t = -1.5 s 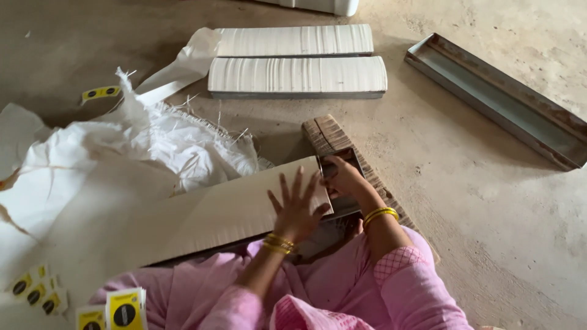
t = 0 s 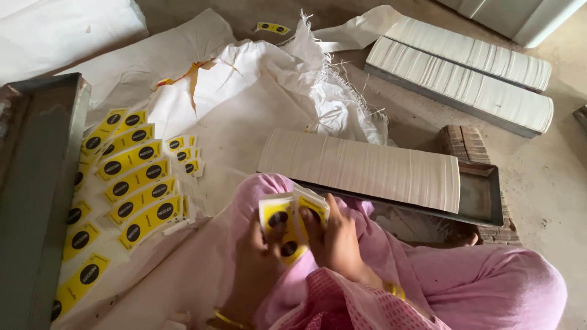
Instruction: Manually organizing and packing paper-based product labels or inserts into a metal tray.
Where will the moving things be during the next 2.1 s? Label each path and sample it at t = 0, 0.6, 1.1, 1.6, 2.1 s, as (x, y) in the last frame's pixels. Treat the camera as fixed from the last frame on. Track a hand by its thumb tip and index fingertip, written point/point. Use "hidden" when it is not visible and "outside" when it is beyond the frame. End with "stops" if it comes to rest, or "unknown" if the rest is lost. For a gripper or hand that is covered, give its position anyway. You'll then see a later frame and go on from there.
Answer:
stack of yellow labels: (280, 225) (256, 207) (292, 210) (248, 225) (250, 229)
stack of yellow labels: (312, 216) (327, 207) (306, 193) (250, 215) (251, 218)
left hand: (287, 227)/(275, 200) (252, 196)/(253, 185) (288, 228)/(283, 178) (232, 231)/(220, 203) (200, 247)/(218, 218)
right hand: (307, 208)/(311, 203) (351, 184)/(333, 186) (301, 217)/(311, 192) (268, 231)/(264, 195) (270, 234)/(266, 207)

